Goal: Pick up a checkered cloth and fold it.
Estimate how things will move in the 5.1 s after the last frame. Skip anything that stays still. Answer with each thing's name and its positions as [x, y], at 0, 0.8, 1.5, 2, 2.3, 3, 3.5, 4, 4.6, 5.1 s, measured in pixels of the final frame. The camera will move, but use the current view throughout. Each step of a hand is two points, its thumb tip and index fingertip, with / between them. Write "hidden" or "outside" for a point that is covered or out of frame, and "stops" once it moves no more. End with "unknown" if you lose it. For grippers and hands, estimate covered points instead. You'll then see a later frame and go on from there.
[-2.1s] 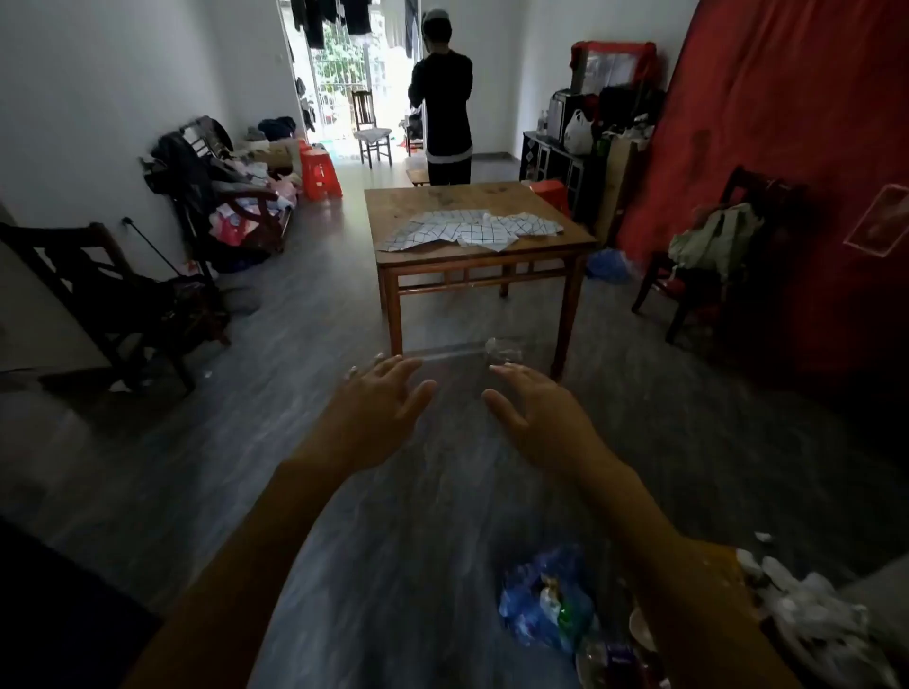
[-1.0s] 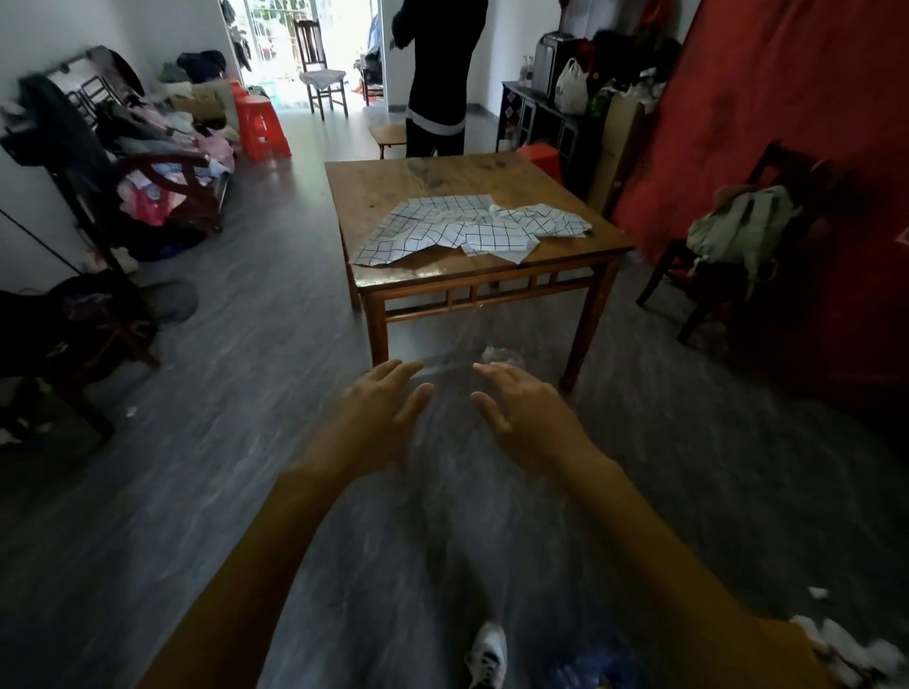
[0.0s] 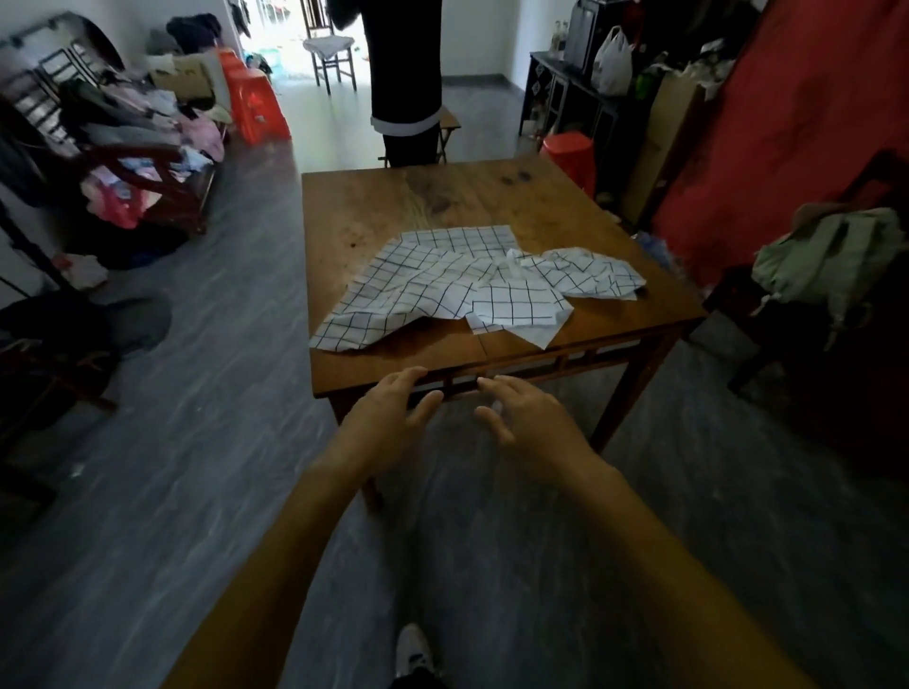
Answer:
white checkered cloth: [409, 288] [409, 288] [409, 288] [407, 290] [415, 266] [433, 247] [444, 248] [460, 233] [427, 172] [424, 212]
left hand: [439, 390]/[426, 360] [412, 290]/[401, 283] [375, 336]/[365, 316] [352, 337]/[353, 339] [372, 282]/[372, 283] [427, 183]/[425, 177] [450, 163]/[446, 166] [428, 162]/[427, 162] [390, 87]/[393, 90] [377, 113]/[377, 120]
right hand: [477, 405]/[480, 370] [435, 289]/[431, 277] [404, 308]/[398, 296] [396, 316]/[388, 304] [392, 297]/[395, 281] [438, 189]/[436, 194] [439, 194]/[470, 169] [494, 171]/[491, 176] [483, 88]/[480, 83] [452, 114]/[454, 123]

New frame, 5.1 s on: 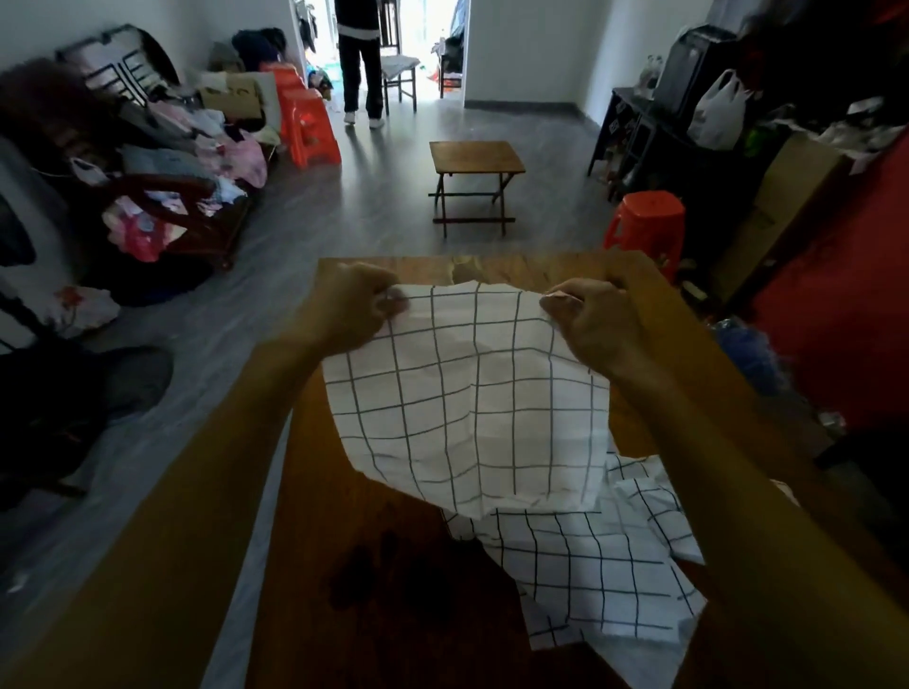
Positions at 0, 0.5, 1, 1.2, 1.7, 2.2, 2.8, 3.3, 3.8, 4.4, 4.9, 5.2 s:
white checkered cloth: [472, 398] [483, 381] [478, 376] [479, 377] [476, 410] [476, 416] [465, 428] [470, 410] [475, 386] [479, 321] [472, 314] [467, 317]
left hand: [405, 294]/[404, 301] [427, 284]/[427, 287] [421, 289]/[420, 287] [426, 301]/[423, 296] [428, 418]/[431, 403] [423, 358]/[414, 361] [430, 370]/[427, 383] [396, 361]/[398, 372] [460, 337]/[460, 333] [453, 281]/[447, 282] [454, 269]/[451, 269] [451, 258]/[445, 265]
right hand: [543, 292]/[544, 302] [521, 283]/[521, 284] [517, 302]/[518, 299] [521, 313]/[523, 310] [518, 415]/[513, 412] [518, 397]/[506, 391] [464, 379]/[455, 371] [490, 362]/[485, 368] [492, 336]/[487, 341] [510, 289]/[509, 294] [509, 287]/[507, 289] [503, 285]/[502, 294]

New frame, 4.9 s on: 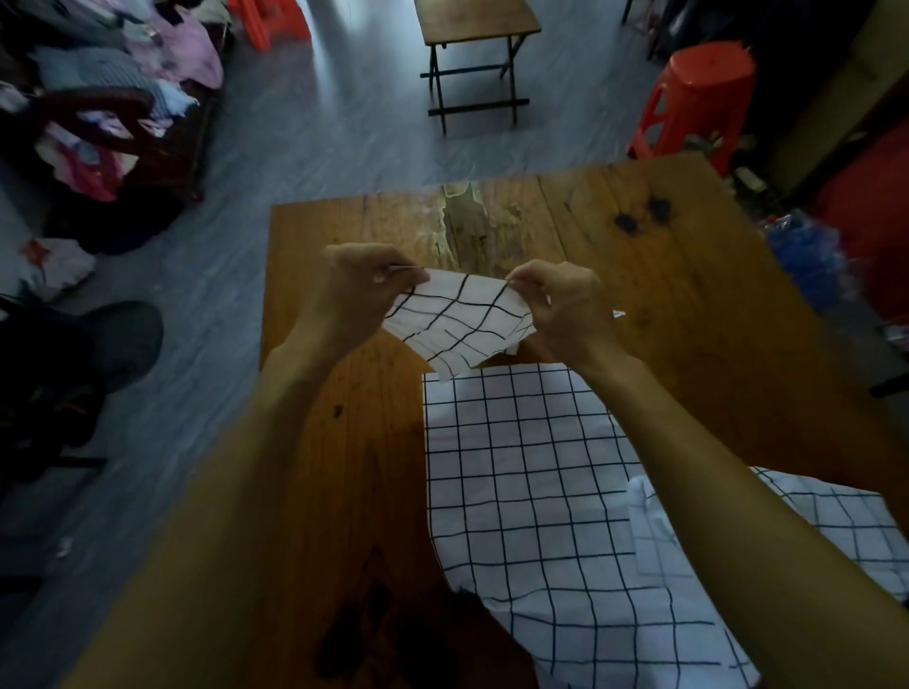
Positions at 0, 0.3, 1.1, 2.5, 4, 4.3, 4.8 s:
white checkered cloth: [460, 321] [453, 329] [429, 380] [476, 568] [512, 554] [507, 557] [526, 481]
left hand: [423, 269]/[420, 265] [415, 255]/[409, 260] [410, 315]/[405, 318] [363, 479]/[350, 468] [480, 470]/[486, 464] [504, 456]/[512, 435] [421, 411]/[432, 414]
right hand: [513, 278]/[510, 279] [503, 283]/[503, 290] [477, 315]/[493, 323] [550, 476]/[544, 472] [518, 448]/[519, 438] [520, 452]/[525, 429] [596, 402]/[601, 402]

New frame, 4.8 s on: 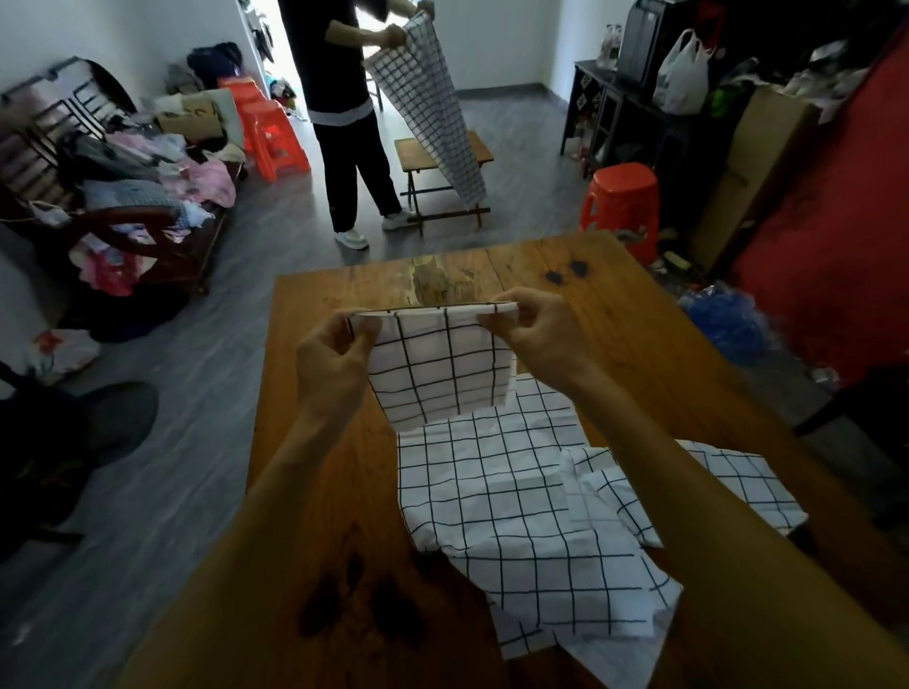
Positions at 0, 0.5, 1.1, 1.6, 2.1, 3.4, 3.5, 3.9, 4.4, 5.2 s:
white checkered cloth: [440, 364] [441, 359] [435, 351] [435, 349] [440, 341] [430, 376] [431, 374] [439, 395] [447, 367] [484, 358]
left hand: [376, 316]/[382, 319] [373, 302]/[380, 298] [373, 288]/[377, 280] [375, 284]/[376, 271] [372, 285]/[368, 274] [421, 306]/[424, 294] [428, 303]/[431, 292] [419, 331]/[419, 315] [397, 360]/[401, 350] [365, 362]/[365, 363]
right hand: [477, 313]/[481, 315] [486, 295]/[485, 275] [490, 282]/[488, 272] [495, 283]/[489, 272] [500, 281]/[508, 249] [449, 314]/[452, 281] [425, 308]/[424, 296] [422, 319]/[418, 306] [440, 274]/[438, 272] [490, 260]/[489, 254]

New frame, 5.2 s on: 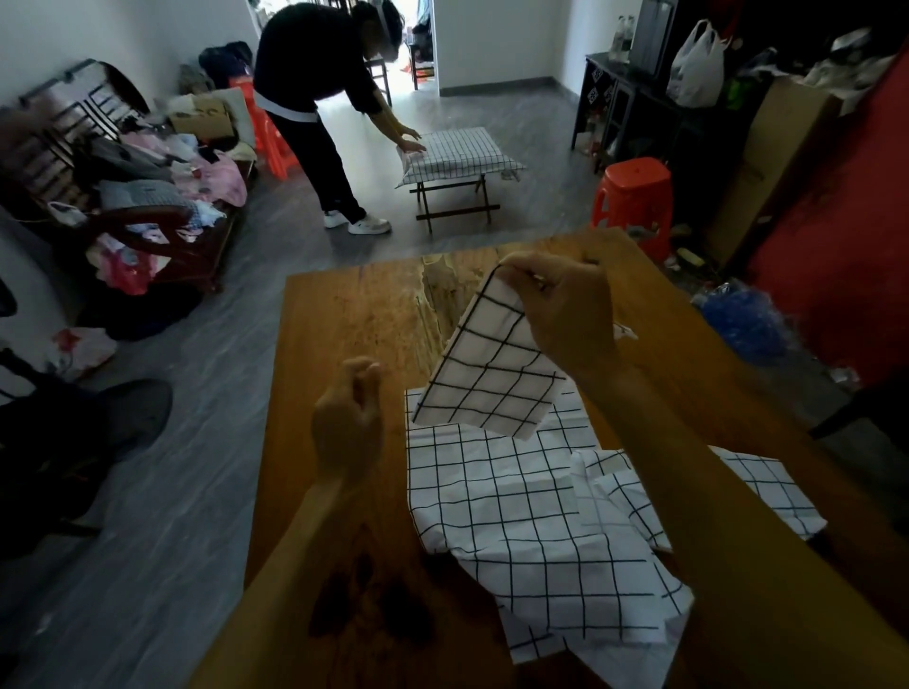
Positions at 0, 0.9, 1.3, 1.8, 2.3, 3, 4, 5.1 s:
white checkered cloth: [494, 362] [485, 358] [470, 360] [456, 369] [465, 385] [472, 354] [481, 376] [454, 382]
left hand: [374, 366]/[374, 366] [444, 357]/[444, 363] [444, 326]/[442, 331] [442, 320]/[455, 313] [452, 319]/[455, 316] [432, 326]/[426, 315] [458, 320]/[441, 288] [416, 290]/[416, 295]
right hand: [499, 263]/[499, 257] [503, 256]/[501, 249] [509, 262]/[499, 280] [473, 319]/[466, 306] [469, 325]/[465, 331] [501, 297]/[492, 302] [490, 314]/[477, 314] [483, 327]/[481, 336]

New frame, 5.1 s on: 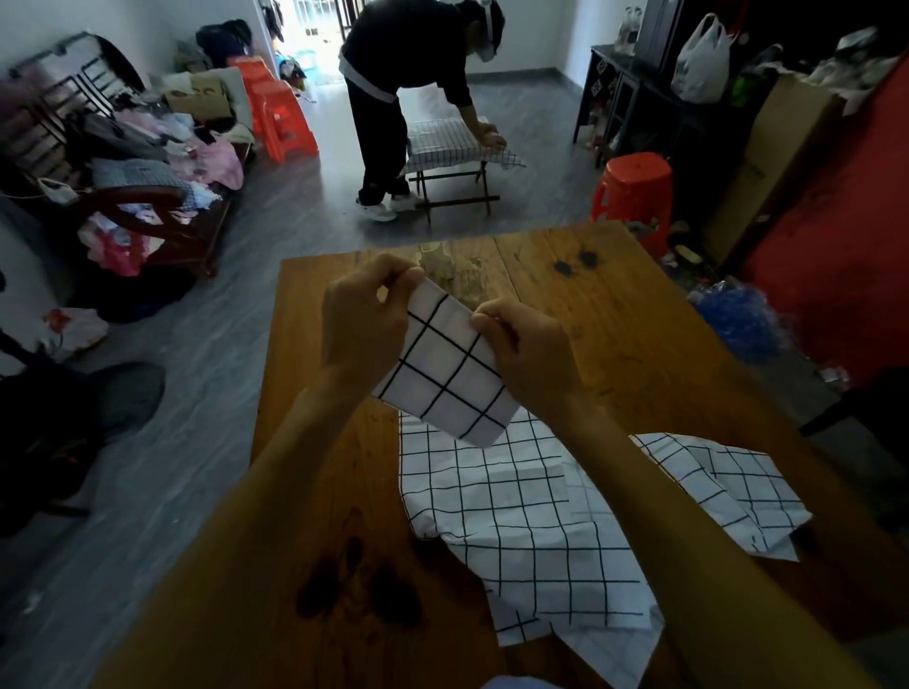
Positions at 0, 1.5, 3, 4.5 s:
white checkered cloth: [447, 365] [434, 378] [461, 371] [348, 524]
left hand: [412, 270]/[411, 276] [395, 294]/[399, 299] [424, 362]/[422, 352] [319, 461]/[324, 459]
right hand: [478, 310]/[476, 320] [479, 338]/[478, 346] [501, 329]/[493, 325] [368, 468]/[377, 478]

